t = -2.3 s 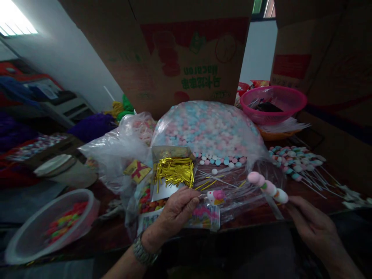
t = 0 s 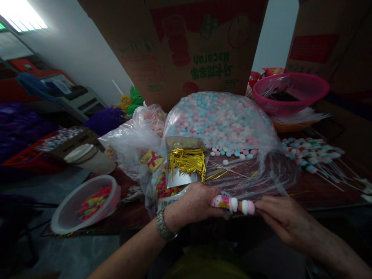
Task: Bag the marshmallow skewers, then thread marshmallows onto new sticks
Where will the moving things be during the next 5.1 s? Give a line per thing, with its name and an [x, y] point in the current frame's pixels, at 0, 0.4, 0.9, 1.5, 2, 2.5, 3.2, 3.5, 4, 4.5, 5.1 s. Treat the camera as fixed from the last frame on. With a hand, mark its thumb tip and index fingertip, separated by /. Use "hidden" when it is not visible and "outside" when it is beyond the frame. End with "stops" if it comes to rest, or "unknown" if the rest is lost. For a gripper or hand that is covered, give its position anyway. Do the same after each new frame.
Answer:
pink and white marshmallow skewer: [234, 205] [238, 206] [232, 208] [226, 211] [217, 218] [207, 222] [216, 228] [217, 207] [187, 209] [198, 209] [198, 214]
clear printed candy sleeve: [220, 202] [225, 209] [227, 208] [227, 211] [220, 216] [208, 221] [216, 228] [216, 205] [187, 209] [198, 209] [198, 214]
gold twist tie: hidden hidden hidden hidden hidden hidden hidden hidden [221, 171] [205, 186] [200, 190]
left hand: [228, 218]/[216, 203] [230, 245]/[224, 224] [238, 232]/[231, 213] [232, 234]/[228, 217] [234, 211]/[231, 221] [225, 208]/[222, 217] [218, 236]/[214, 240] [208, 213]/[213, 213] [194, 186]/[195, 188] [206, 191]/[209, 193] [207, 192]/[207, 204]
right hand: [263, 212]/[256, 216] [272, 202]/[260, 200] [260, 204]/[253, 208] [245, 204]/[234, 199] [240, 200]/[229, 194] [221, 208]/[222, 217] [222, 228]/[224, 240] [220, 194]/[221, 207] [226, 174]/[224, 176] [206, 192]/[205, 173] [211, 196]/[209, 193]

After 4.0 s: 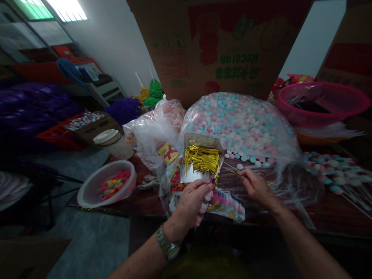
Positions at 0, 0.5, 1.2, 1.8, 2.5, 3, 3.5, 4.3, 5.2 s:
pink and white marshmallow skewer: [203, 205] [215, 207] [216, 212] [237, 184] [226, 169] [309, 189] hidden hidden hidden
clear printed candy sleeve: [203, 205] [215, 207] [216, 212] [237, 184] [226, 169] [309, 189] hidden hidden hidden
gold twist tie: [237, 174] [224, 186] [220, 189] [238, 188] [223, 196] hidden hidden hidden hidden
clear printed candy sleeve: hidden hidden hidden hidden hidden hidden [211, 193] [263, 215] [253, 178]
left hand: [213, 184]/[212, 187] [224, 191]/[226, 193] [227, 193]/[225, 205] [225, 179]/[217, 166] [218, 183]/[230, 187] [238, 200]/[235, 195] [213, 193]/[211, 193] [265, 226]/[262, 200] [240, 182]/[244, 181]
right hand: [242, 177]/[239, 179] [224, 192]/[224, 173] [230, 197]/[228, 194] [236, 201]/[232, 205] [226, 190]/[228, 205] [298, 210]/[292, 202] [264, 216]/[263, 209] [278, 222]/[279, 230] [343, 192]/[342, 192]

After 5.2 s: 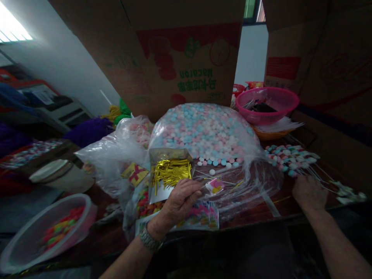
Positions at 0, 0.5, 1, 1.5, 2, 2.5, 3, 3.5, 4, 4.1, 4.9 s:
blue, white and pink marshmallow skewer: hidden hidden hidden [234, 196] [234, 196] [240, 197] [237, 204] [216, 176] [234, 195] [231, 203] [228, 207]
clear printed candy sleeve: [212, 187] [207, 190] [204, 192] [202, 198] [204, 197] [206, 200] [205, 203] [208, 206] [197, 200] [198, 199] [211, 205]
left hand: [199, 194]/[204, 192] [193, 199]/[199, 196] [191, 199]/[197, 195] [191, 201]/[198, 197] [191, 201]/[197, 197] [194, 203]/[199, 202] [193, 201]/[198, 197] [203, 211]/[203, 215] [183, 203]/[190, 204] [184, 202]/[190, 203] [205, 223]/[206, 206]

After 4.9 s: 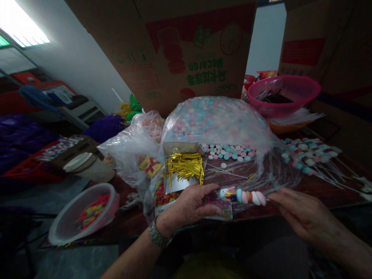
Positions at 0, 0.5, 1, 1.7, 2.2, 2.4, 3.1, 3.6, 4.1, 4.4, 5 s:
blue, white and pink marshmallow skewer: [244, 197] [239, 208] [231, 201] [227, 207] [209, 210] [205, 221] [203, 222] [188, 248] [175, 201] [163, 211] [174, 198]
clear printed candy sleeve: [227, 195] [227, 208] [229, 202] [227, 207] [211, 208] [206, 218] [204, 219] [188, 248] [175, 201] [163, 211] [174, 198]
left hand: [223, 210]/[222, 195] [237, 233]/[228, 218] [231, 225]/[229, 192] [231, 214]/[226, 206] [218, 203]/[219, 211] [214, 200]/[218, 213] [212, 210]/[216, 220] [207, 236]/[201, 246] [176, 208]/[180, 215] [168, 196]/[172, 201] [182, 186]/[186, 190]
right hand: [279, 205]/[266, 200] [269, 205]/[259, 209] [252, 205]/[245, 209] [233, 204]/[231, 210] [222, 201]/[220, 192] [217, 203]/[218, 211] [219, 192]/[219, 198] [212, 226]/[205, 223] [197, 181]/[203, 192] [197, 166]/[199, 168] [195, 174]/[196, 178]

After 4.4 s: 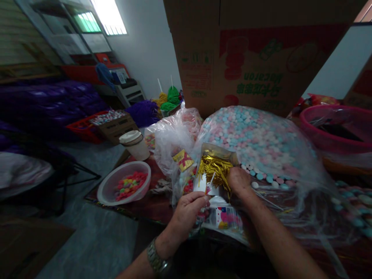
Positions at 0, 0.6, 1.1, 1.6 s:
blue, white and pink marshmallow skewer: [202, 211] [214, 202] [214, 203] [217, 203]
clear printed candy sleeve: [202, 211] [214, 202] [214, 203] [217, 203]
gold twist tie: hidden [239, 185] [241, 180] [237, 172]
left hand: [210, 197]/[211, 203] [225, 193]/[226, 197] [223, 193]/[224, 197] [225, 187]/[227, 191]
right hand: [229, 173]/[229, 176] [239, 184]/[237, 189] [246, 178]/[241, 179] [238, 176]/[235, 169]

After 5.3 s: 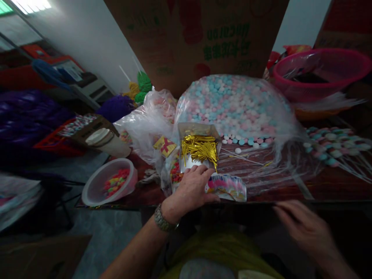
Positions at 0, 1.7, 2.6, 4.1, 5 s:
bunch of marshmallow skewers: [336, 145] [321, 137] [309, 150] [305, 151] [305, 151]
clear printed candy sleeve: hidden hidden hidden [247, 178] [242, 168]
left hand: [220, 201]/[217, 173] [290, 195]/[298, 183] [250, 164]/[248, 158] [247, 186]/[241, 189] [232, 174]/[236, 172]
right hand: [276, 211]/[272, 207] [322, 139]/[329, 133] [308, 157]/[308, 161] [251, 183]/[246, 172] [338, 164]/[333, 157]

